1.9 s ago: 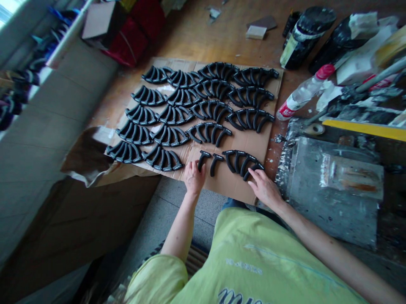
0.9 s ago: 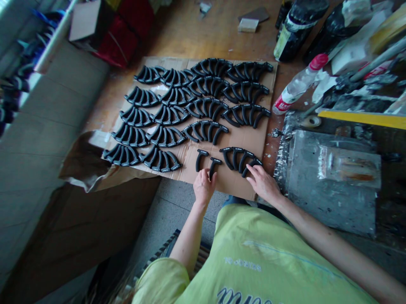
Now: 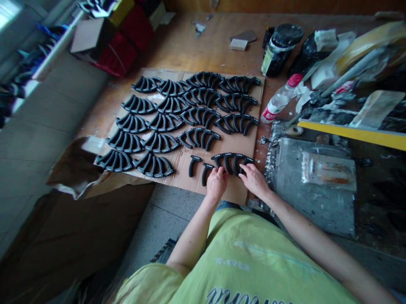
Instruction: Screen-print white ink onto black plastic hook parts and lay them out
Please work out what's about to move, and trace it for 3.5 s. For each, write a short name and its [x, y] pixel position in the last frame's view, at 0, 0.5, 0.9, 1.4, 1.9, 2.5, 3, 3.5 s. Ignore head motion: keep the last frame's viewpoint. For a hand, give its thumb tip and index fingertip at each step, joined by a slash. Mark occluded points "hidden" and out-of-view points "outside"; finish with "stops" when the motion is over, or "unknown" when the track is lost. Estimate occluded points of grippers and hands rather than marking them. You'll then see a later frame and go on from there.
black plastic hook: [206, 172] [206, 172] [206, 172] [206, 172] [206, 172] [206, 172] [206, 171] [217, 148]
black plastic hook: [217, 161] [217, 161] [222, 180] [224, 183] stops
bunch of black plastic hooks: [237, 163] [237, 162] [238, 162] [238, 162] [238, 161] [241, 147] stops
left hand: [226, 173]/[225, 171] [222, 171]/[223, 169] [221, 193]/[223, 192] [219, 188]/[220, 184] [229, 167]/[228, 162] [232, 153]/[233, 149] [208, 177]/[204, 176] [220, 155]/[215, 153]
right hand: [241, 174]/[240, 165] [236, 173]/[240, 165] [237, 173]/[240, 165] [237, 174]/[239, 165] [238, 171]/[242, 161] [241, 157]/[243, 148] [236, 179]/[232, 177] [245, 168]/[242, 163]

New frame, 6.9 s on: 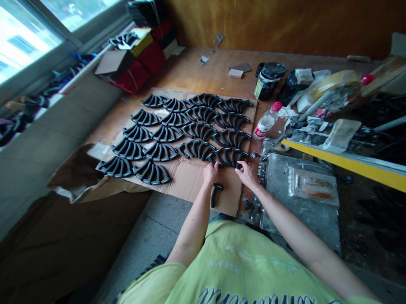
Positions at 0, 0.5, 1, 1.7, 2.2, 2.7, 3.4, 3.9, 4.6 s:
yellow-edged screen printing frame: [346, 162] [346, 162] [346, 162] [346, 162] [346, 162] [344, 209] [311, 206] [316, 208] outside
small ink squeegee: hidden hidden [350, 139] [350, 139] [350, 139] [350, 139] [355, 179] outside outside
black plastic hook: [214, 193] [216, 192] [229, 192] stops
black plastic hook: hidden hidden outside [361, 203] [346, 199] hidden hidden hidden [384, 215]
right hand: [237, 170]/[237, 162] [249, 185]/[246, 179] [379, 214]/[372, 207] [324, 196]/[315, 189] [322, 194]/[313, 186] [394, 185]/[381, 174] [332, 171]/[327, 169] [334, 191]/[327, 192] [384, 170]/[377, 167]

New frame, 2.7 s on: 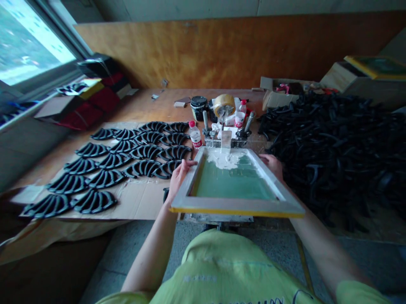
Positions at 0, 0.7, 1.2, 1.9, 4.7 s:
yellow-edged screen printing frame: [232, 181] [224, 188] [225, 188] [248, 150] [227, 186]
small ink squeegee: [226, 139] [229, 159] [225, 170] [228, 136] [228, 136]
left hand: [187, 161]/[197, 165] [202, 183]/[199, 177] [202, 183]/[199, 177] [183, 145]/[194, 146] [191, 168]/[198, 168]
right hand: [258, 159]/[254, 154] [228, 159]/[228, 159] [228, 171]/[225, 173] [253, 151]/[252, 150] [258, 156]/[255, 158]

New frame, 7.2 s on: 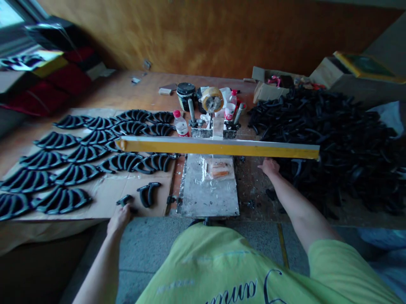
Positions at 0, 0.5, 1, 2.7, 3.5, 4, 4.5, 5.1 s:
yellow-edged screen printing frame: [219, 148] [219, 148] [218, 179] [237, 138] [229, 144] [229, 144] [217, 180] [214, 183]
small ink squeegee: [218, 127] [218, 127] [218, 127] [218, 127] [218, 127] [218, 127] [218, 127] [206, 175]
black plastic hook: hidden [217, 167] hidden [210, 170] [119, 207] [115, 206] stops
left hand: [134, 201]/[133, 209] [149, 163]/[155, 165] [167, 161]/[180, 161] [159, 140]/[176, 140] [124, 205]/[129, 214] [147, 157]/[154, 163] [168, 163]/[181, 163] [186, 182]/[182, 174]
right hand: [258, 161]/[263, 162] [228, 168]/[223, 165] [243, 154]/[239, 151] unknown

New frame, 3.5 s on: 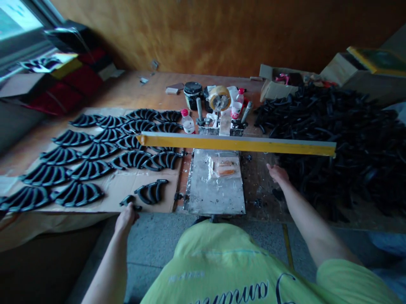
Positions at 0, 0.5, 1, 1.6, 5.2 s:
yellow-edged screen printing frame: [236, 144] [236, 144] [224, 179] [220, 181] [246, 154]
small ink squeegee: [225, 125] [225, 125] [225, 125] [214, 173] [218, 131]
black plastic hook: hidden [221, 166] hidden hidden [119, 203]
left hand: [134, 200]/[138, 209] [157, 154]/[163, 161] [178, 160]/[190, 160] [194, 180]/[189, 172] [173, 141]/[186, 143]

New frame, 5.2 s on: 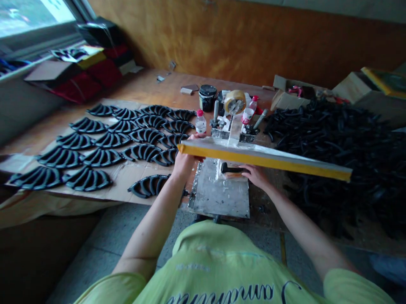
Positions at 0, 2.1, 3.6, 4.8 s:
yellow-edged screen printing frame: [260, 158] [235, 180] [235, 180] [238, 136]
left hand: [196, 138]/[205, 141] [197, 160]/[203, 162] [196, 155]/[203, 157] [124, 200]/[133, 206]

